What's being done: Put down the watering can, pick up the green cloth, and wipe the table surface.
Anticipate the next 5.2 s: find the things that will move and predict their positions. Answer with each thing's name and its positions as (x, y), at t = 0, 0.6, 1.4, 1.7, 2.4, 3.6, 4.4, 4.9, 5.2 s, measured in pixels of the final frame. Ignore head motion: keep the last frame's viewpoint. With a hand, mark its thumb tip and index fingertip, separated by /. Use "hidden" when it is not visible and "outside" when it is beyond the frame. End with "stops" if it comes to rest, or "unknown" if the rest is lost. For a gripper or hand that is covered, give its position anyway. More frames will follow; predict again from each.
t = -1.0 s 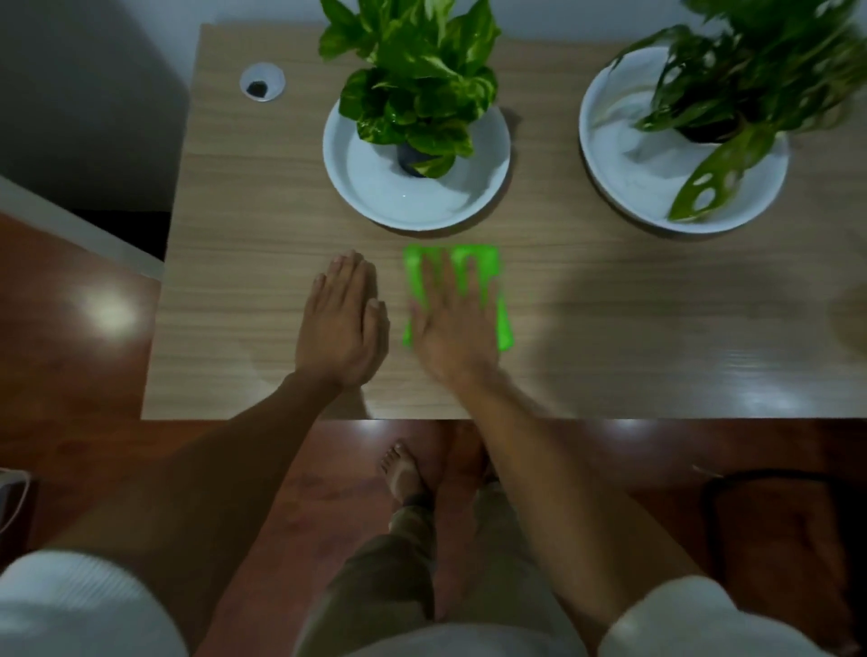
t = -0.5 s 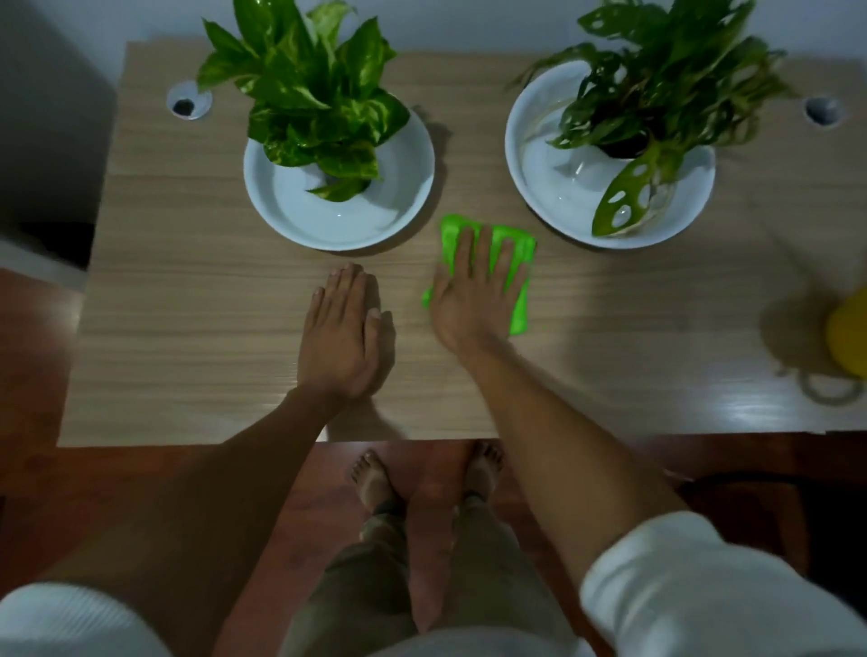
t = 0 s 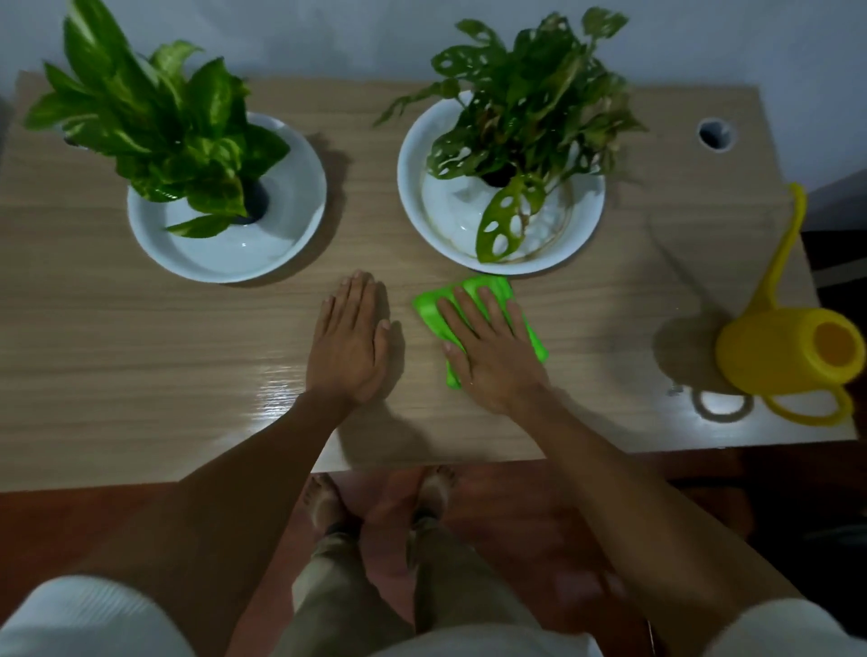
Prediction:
green cloth: (480, 331) (642, 251) (687, 217) (640, 201) (540, 321) (636, 360) (561, 361) (564, 423) (582, 406)
left hand: (377, 322)/(366, 281) (485, 315)/(473, 275) (564, 318)/(557, 277) (556, 316)/(556, 277) (416, 335)/(410, 295) (344, 344)/(335, 298) (444, 397)/(420, 352) (502, 370)/(524, 381) (544, 371)/(548, 372)
right hand: (449, 342)/(447, 302) (615, 237)/(634, 214) (662, 200)/(678, 177) (612, 196)/(612, 169) (503, 317)/(515, 282) (608, 342)/(636, 315) (531, 362)/(542, 321) (567, 381)/(538, 398) (650, 322)/(567, 368)

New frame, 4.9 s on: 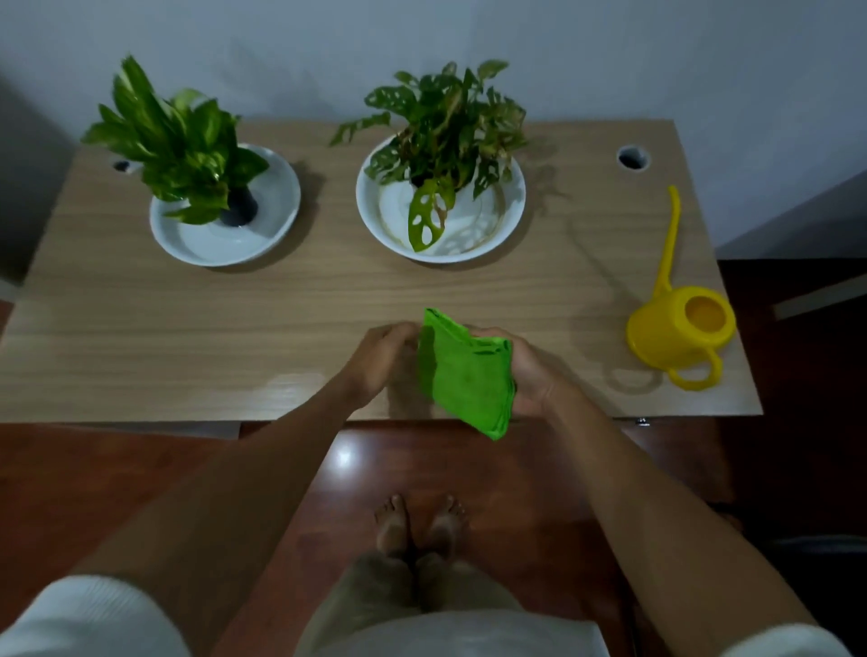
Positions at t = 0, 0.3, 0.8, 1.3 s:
green cloth: (467, 373) (484, 359) (516, 347) (549, 346)
left hand: (417, 328)/(435, 337) (450, 329)/(455, 330) (477, 328)/(484, 325) (511, 336)/(507, 322)
right hand: (469, 336)/(443, 349) (536, 288)/(472, 328) (555, 334)/(548, 333) (589, 331)/(585, 332)

